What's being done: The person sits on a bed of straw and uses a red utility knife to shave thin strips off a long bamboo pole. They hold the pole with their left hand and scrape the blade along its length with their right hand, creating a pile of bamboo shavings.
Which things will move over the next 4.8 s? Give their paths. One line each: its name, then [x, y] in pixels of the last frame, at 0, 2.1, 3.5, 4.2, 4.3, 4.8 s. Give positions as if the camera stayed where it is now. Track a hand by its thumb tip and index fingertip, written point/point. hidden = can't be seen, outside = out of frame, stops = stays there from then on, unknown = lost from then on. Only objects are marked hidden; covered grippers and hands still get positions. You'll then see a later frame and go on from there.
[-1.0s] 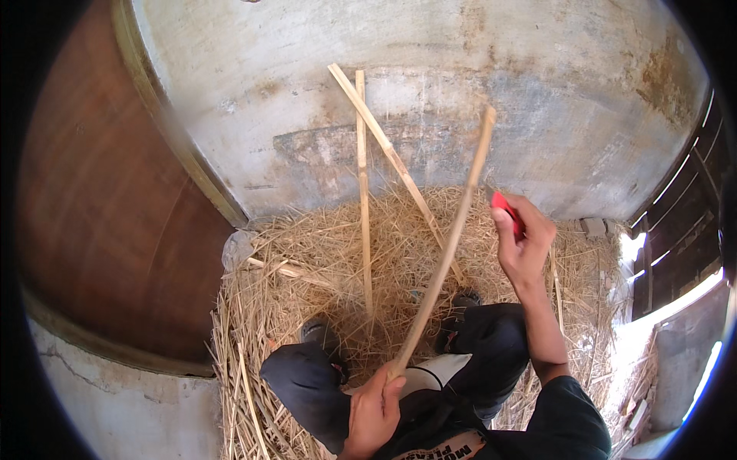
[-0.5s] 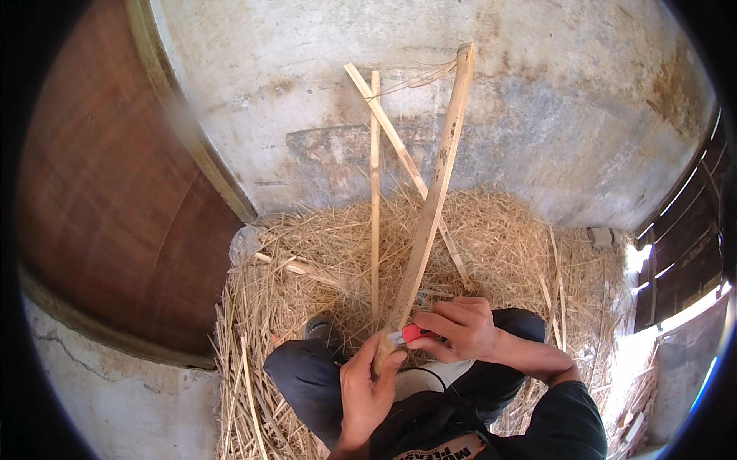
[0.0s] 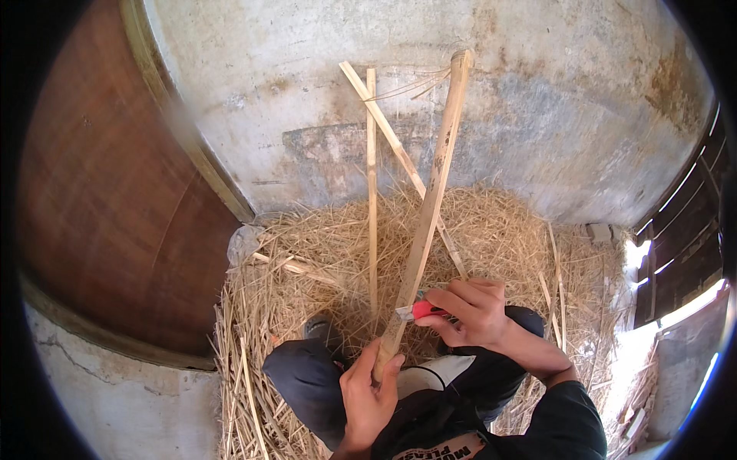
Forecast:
wide bamboo strip: [430, 213] [451, 250] [440, 236] [433, 289] [428, 287] [382, 271]
red utility knife: [428, 309] [474, 282] [436, 327] [500, 177] [488, 173] [460, 219]
left hand: [399, 357]/[383, 339] [407, 379]/[392, 366] [399, 380]/[387, 364] [392, 414]/[390, 399] [385, 414]/[386, 401] [352, 373]/[382, 379]
right hand: [420, 320]/[431, 297] [458, 288]/[465, 274] [424, 333]/[437, 312] [488, 174]/[490, 170] [486, 172]/[481, 179] [447, 225]/[440, 218]

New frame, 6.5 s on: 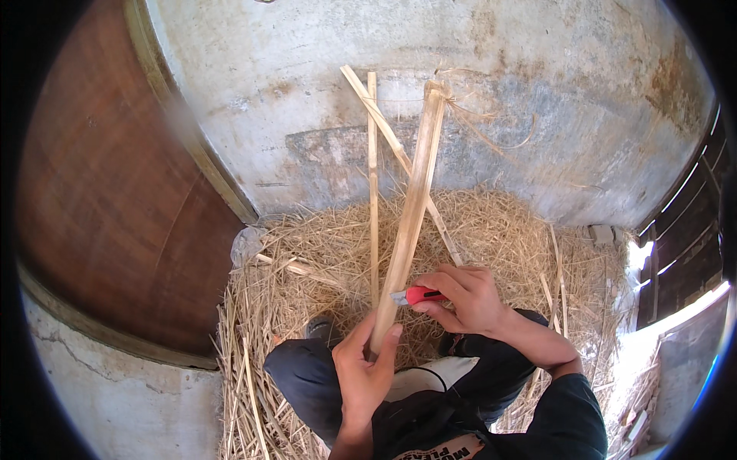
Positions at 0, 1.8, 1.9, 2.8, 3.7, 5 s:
wide bamboo strip: [410, 224] [406, 258] [404, 258] [424, 282] [410, 299] [410, 319]
red utility knife: [423, 294] [454, 247] [449, 253] [485, 212] [458, 258] [473, 265]
left hand: [393, 329]/[383, 306] [384, 356]/[385, 347] [382, 351]/[386, 341] [394, 365]/[387, 364] [411, 336]/[396, 317] [398, 351]/[412, 333]
right hand: [414, 309]/[418, 281] [447, 247]/[453, 231] [437, 262]/[442, 245] [462, 213]/[466, 184] [441, 262]/[443, 261] [440, 280]/[442, 292]

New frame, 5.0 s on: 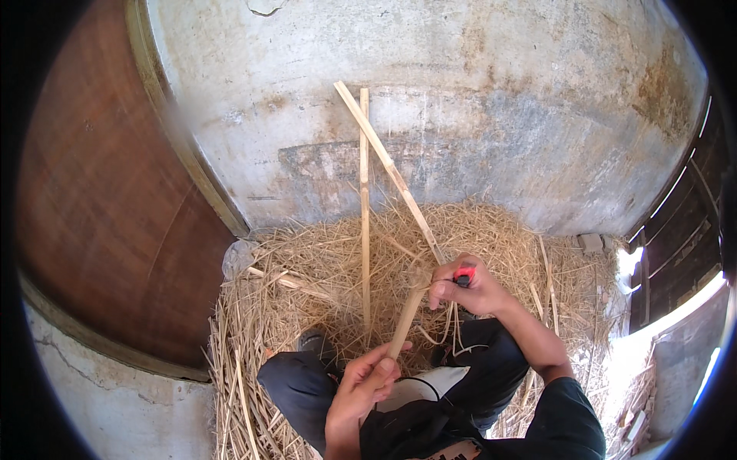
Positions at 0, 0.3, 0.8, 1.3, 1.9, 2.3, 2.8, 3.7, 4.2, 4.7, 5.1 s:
wide bamboo strip: [402, 329] [394, 327] [394, 330] [401, 345] [371, 346] [366, 355] [362, 333] [360, 338] [368, 342] stops
red utility knife: [463, 275] [450, 283] [461, 287] [463, 280] [434, 318] [471, 282] [443, 262] [400, 326] [397, 330] [399, 331] [405, 311]
left hand: [392, 360]/[404, 343] [387, 358]/[393, 340] [384, 365]/[391, 345] [384, 376]/[395, 358] [363, 379]/[359, 357] [355, 391]/[355, 369] [363, 364]/[356, 350] [357, 368]/[367, 375] [367, 373]/[372, 381] [366, 369]/[373, 378] [370, 372]/[377, 383]
right hand: [431, 291]/[433, 302] [421, 297]/[433, 292] [425, 297]/[427, 285] [438, 319]/[444, 307] [429, 313]/[413, 301] [457, 316]/[444, 319] [415, 282]/[400, 229] [393, 340]/[398, 309] [392, 339]/[399, 314] [392, 339]/[399, 312] [398, 321]/[410, 296]

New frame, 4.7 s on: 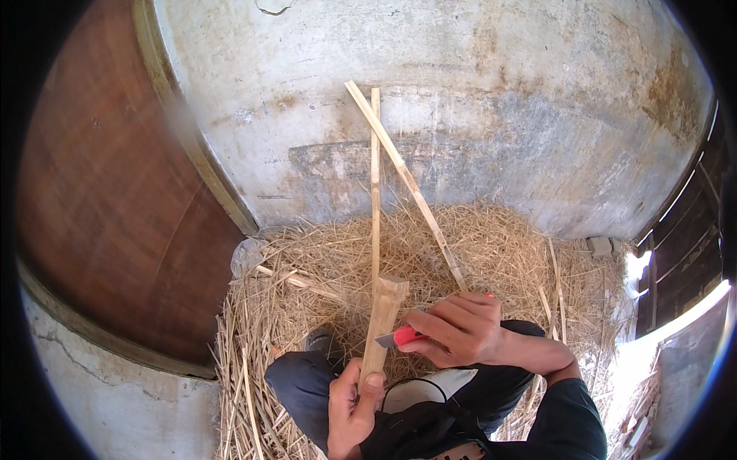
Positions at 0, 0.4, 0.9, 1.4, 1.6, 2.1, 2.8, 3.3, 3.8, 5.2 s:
wide bamboo strip: [378, 339] [381, 343] [385, 345] [384, 344] [378, 343] [381, 338] [386, 333] [391, 333] [394, 335] [400, 330]
red utility knife: [409, 335] [415, 314] [418, 316] [418, 311] [424, 298] [454, 284] [442, 320] [456, 298] [482, 247] [448, 304]
left hand: [374, 371]/[381, 380] [378, 374]/[385, 385] [385, 378]/[388, 386] [384, 379]/[387, 385] [382, 376]/[380, 379] [381, 370]/[382, 375] [387, 362]/[386, 367] [392, 365]/[389, 368] [393, 368]/[392, 371] [396, 363]/[387, 340]
right hand: [401, 342]/[409, 316] [408, 324]/[421, 299] [409, 325]/[424, 299] [410, 320]/[422, 296] [416, 309]/[427, 286] [422, 299]/[426, 271] [416, 303]/[416, 292] [424, 301]/[420, 292] [459, 255]/[451, 252] [422, 298]/[425, 285]

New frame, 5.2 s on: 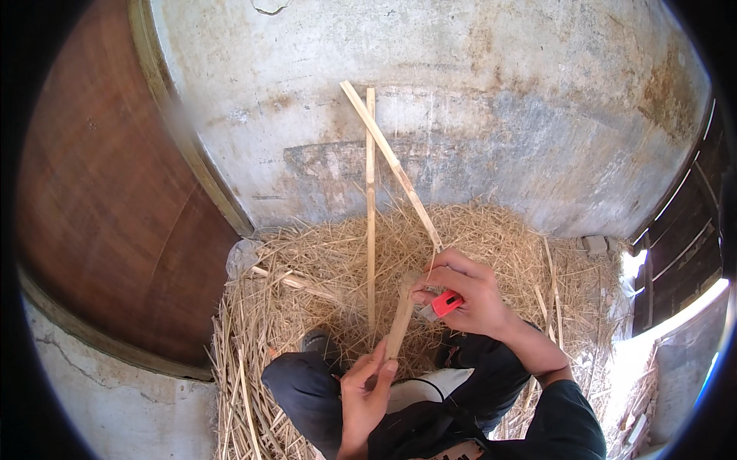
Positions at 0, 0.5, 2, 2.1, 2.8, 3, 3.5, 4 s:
wide bamboo strip: [397, 330] [395, 329] [394, 334] [393, 333] [382, 324] [384, 321] [386, 327] [390, 332]
red utility knife: [446, 304] [438, 319] [437, 289] [438, 289] [412, 321] [413, 318] [424, 293] [430, 294]
left hand: [394, 362]/[385, 339] [396, 361]/[379, 340] [383, 378]/[394, 371] [382, 377]/[393, 370] [378, 369]/[379, 363] [379, 369]/[381, 361] [380, 371]/[384, 364] [380, 379]/[389, 375]
right hand: [419, 298]/[422, 284] [421, 301]/[425, 290] [411, 310]/[393, 287] [413, 308]/[396, 282] [407, 332]/[413, 308] [407, 329]/[415, 306] [413, 309]/[423, 286] [420, 303]/[432, 281]

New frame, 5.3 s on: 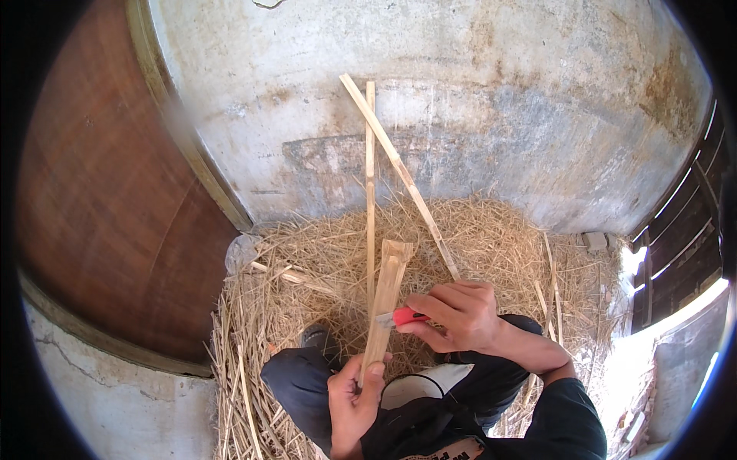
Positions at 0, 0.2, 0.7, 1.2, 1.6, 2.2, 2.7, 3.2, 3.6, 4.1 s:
wide bamboo strip: [382, 316] [392, 322] [399, 329] [390, 323] [386, 318] [395, 319] [393, 319] [393, 323] [391, 326] [388, 316]
red utility knife: [408, 316] [429, 286] [440, 292] [462, 266] [413, 319] [430, 295] [415, 323] [428, 287] [433, 277] [414, 310]
left hand: [378, 365]/[386, 356] [385, 372]/[393, 365] [390, 385]/[400, 377] [378, 368]/[392, 368] [378, 360]/[384, 376] [385, 362]/[387, 373] [375, 361]/[385, 387] [381, 365]/[385, 389] [374, 358]/[382, 388] [382, 356]/[385, 363]
right hand: [402, 325]/[413, 305] [417, 300]/[429, 278] [437, 282]/[451, 260] [444, 279]/[451, 260] [406, 330]/[418, 308] [416, 310]/[429, 288] [407, 333]/[417, 309] [419, 300]/[430, 278] [428, 289]/[424, 287] [406, 323]/[414, 301]

